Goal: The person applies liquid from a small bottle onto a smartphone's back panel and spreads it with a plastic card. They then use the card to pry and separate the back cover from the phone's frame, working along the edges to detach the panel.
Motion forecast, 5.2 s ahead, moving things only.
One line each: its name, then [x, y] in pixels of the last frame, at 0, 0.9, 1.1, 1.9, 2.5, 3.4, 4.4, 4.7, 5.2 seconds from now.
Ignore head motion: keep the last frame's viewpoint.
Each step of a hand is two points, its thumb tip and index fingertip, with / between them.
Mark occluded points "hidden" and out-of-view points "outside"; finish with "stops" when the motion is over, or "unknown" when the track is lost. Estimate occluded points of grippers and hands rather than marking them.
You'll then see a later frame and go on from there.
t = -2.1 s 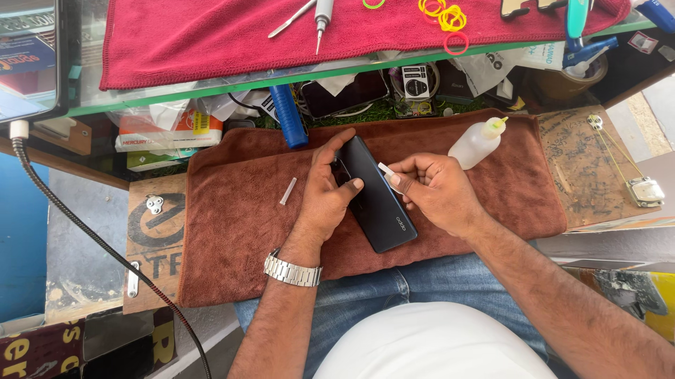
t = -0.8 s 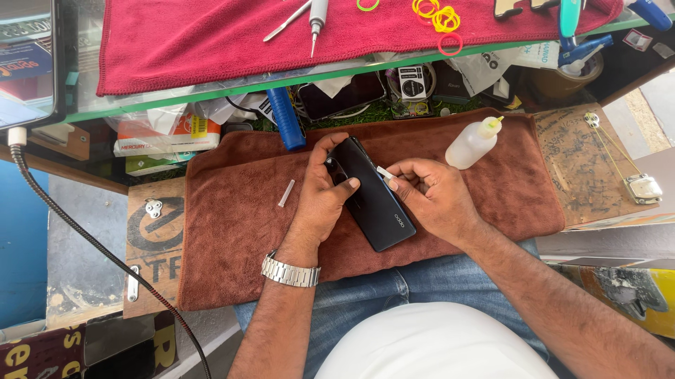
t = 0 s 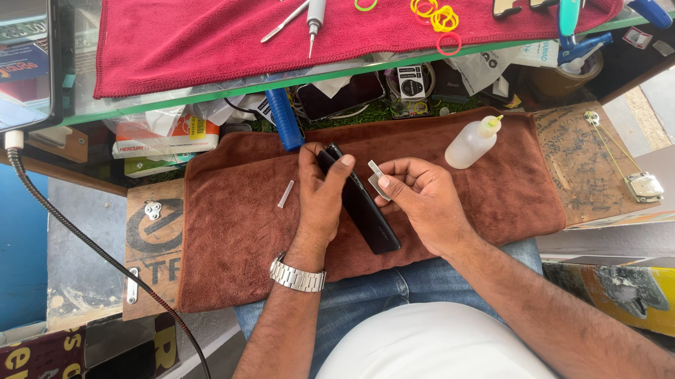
black Oppo smartphone: [360, 200] [360, 203] [360, 203] [360, 203] [360, 203] [353, 196] [342, 190] stops
small thin pry card: [379, 179] [364, 181] [364, 180] [377, 183] [373, 191] [380, 182] [356, 194] stops
left hand: [346, 160]/[331, 154] [338, 168]/[334, 155] [338, 168]/[334, 155] [339, 169]/[334, 156] [338, 169]/[335, 155] [341, 160]/[316, 151] [336, 176]/[310, 152] stops
right hand: [384, 179]/[378, 173] [370, 189]/[368, 179] [370, 188]/[368, 177] [383, 184]/[377, 176] [372, 192]/[368, 185] [394, 185]/[387, 171] [367, 204]/[369, 198] [368, 207]/[371, 202] [369, 208]/[371, 205]

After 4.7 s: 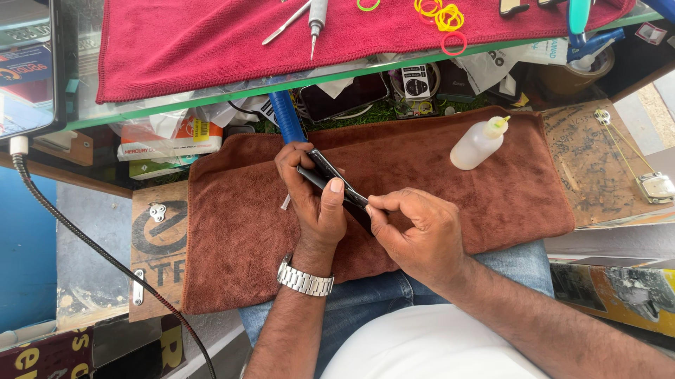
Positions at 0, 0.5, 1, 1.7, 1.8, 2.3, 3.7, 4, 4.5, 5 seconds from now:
black Oppo smartphone: [346, 194] [346, 193] [348, 195] [349, 196] [354, 191] [371, 195] [374, 187] stops
small thin pry card: [360, 198] [359, 199] [378, 211] [401, 208] [408, 190] [385, 189] [400, 187] [388, 189] [386, 189] [393, 191]
left hand: [339, 180]/[313, 152] [336, 179]/[312, 151] [335, 177]/[313, 152] [337, 171]/[310, 149] [346, 169]/[313, 147] [357, 178]/[335, 137] [370, 176]/[349, 185] stops
right hand: [371, 210]/[373, 205] [372, 211]/[374, 209] [391, 221]/[391, 216] [412, 218]/[409, 209] [414, 202]/[404, 194] [388, 226]/[385, 196] [414, 191]/[411, 179] [401, 195]/[398, 184] [403, 198]/[401, 188] [412, 203]/[406, 193]

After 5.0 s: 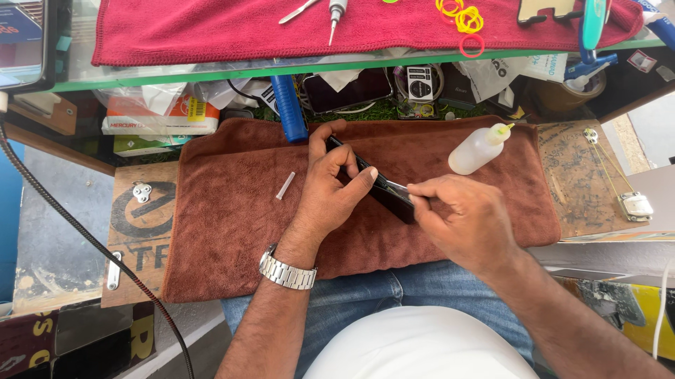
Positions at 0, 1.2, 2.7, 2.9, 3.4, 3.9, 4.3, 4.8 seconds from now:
black Oppo smartphone: [376, 183] [381, 185] [390, 189] [394, 188] [387, 184] stops
small thin pry card: [399, 187] [417, 200] [439, 194] [438, 186] [432, 186] [434, 205] stops
left hand: [373, 173]/[351, 180] [376, 172]/[353, 182] [382, 174]/[373, 166] [390, 178]/[385, 166] [400, 193]/[385, 193] [406, 189]/[382, 196] [405, 189]/[380, 197] [407, 186]/[374, 201]
right hand: [416, 201]/[411, 190] [436, 213]/[432, 205] [440, 215]/[435, 196] [428, 219]/[433, 188] [420, 221]/[430, 190] [445, 216]/[446, 204] [439, 218]/[437, 208] [440, 221]/[443, 210]

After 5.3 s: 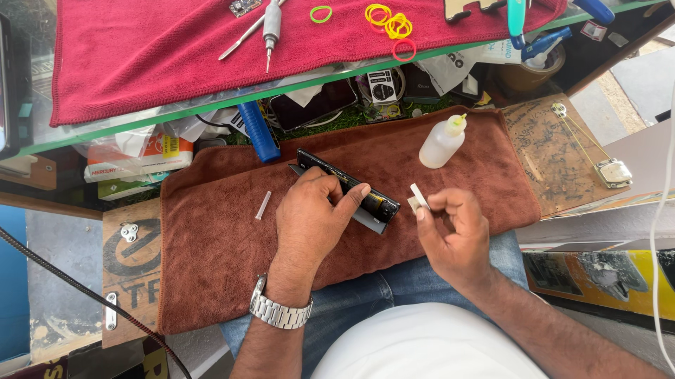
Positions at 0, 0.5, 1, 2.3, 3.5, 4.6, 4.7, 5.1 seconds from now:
black Oppo smartphone: [348, 188] [347, 188] [349, 188] [360, 176] [346, 201] [365, 174] [368, 171] [363, 179]
small thin pry card: [418, 200] [393, 227] [391, 189] [401, 171] hidden hidden hidden hidden
left hand: [369, 191]/[337, 215] [369, 190]/[337, 214] [367, 190]/[344, 201] [388, 205]/[356, 191] [330, 184]/[316, 188] [379, 227]/[323, 132] [383, 230]/[340, 141] [374, 227]/[346, 148]
right hand: [419, 212]/[426, 201] [404, 231]/[405, 226] [395, 217]/[393, 205] [404, 185]/[410, 167] [360, 221]/[331, 190] [374, 205]/[355, 164] [377, 199]/[357, 157] [368, 211]/[351, 163]

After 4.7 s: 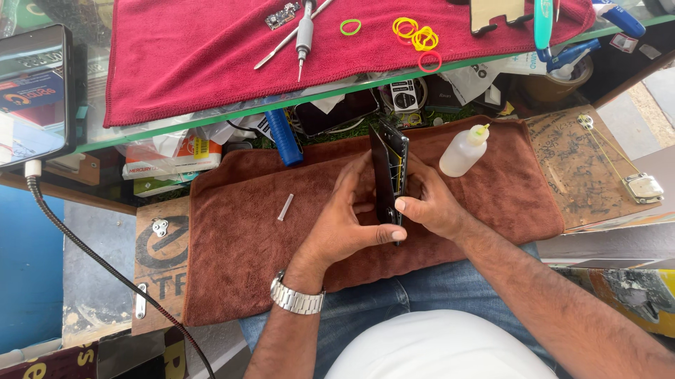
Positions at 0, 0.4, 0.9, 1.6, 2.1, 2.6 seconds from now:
black Oppo smartphone: [390, 177] [385, 184] [378, 181] [343, 188] [349, 180] [351, 188]
small thin pry card: hidden hidden hidden [404, 192] [391, 185] [396, 200]
left hand: [404, 235]/[364, 147] [395, 232]/[369, 154] [388, 225]/[365, 151] [359, 215]/[352, 184] [376, 212]/[344, 158] [368, 220]/[339, 162]
right hand: [399, 204]/[380, 163] [390, 216]/[374, 168] [389, 220]/[370, 169] [405, 205]/[397, 201] [387, 231]/[380, 201] [398, 208]/[395, 192]

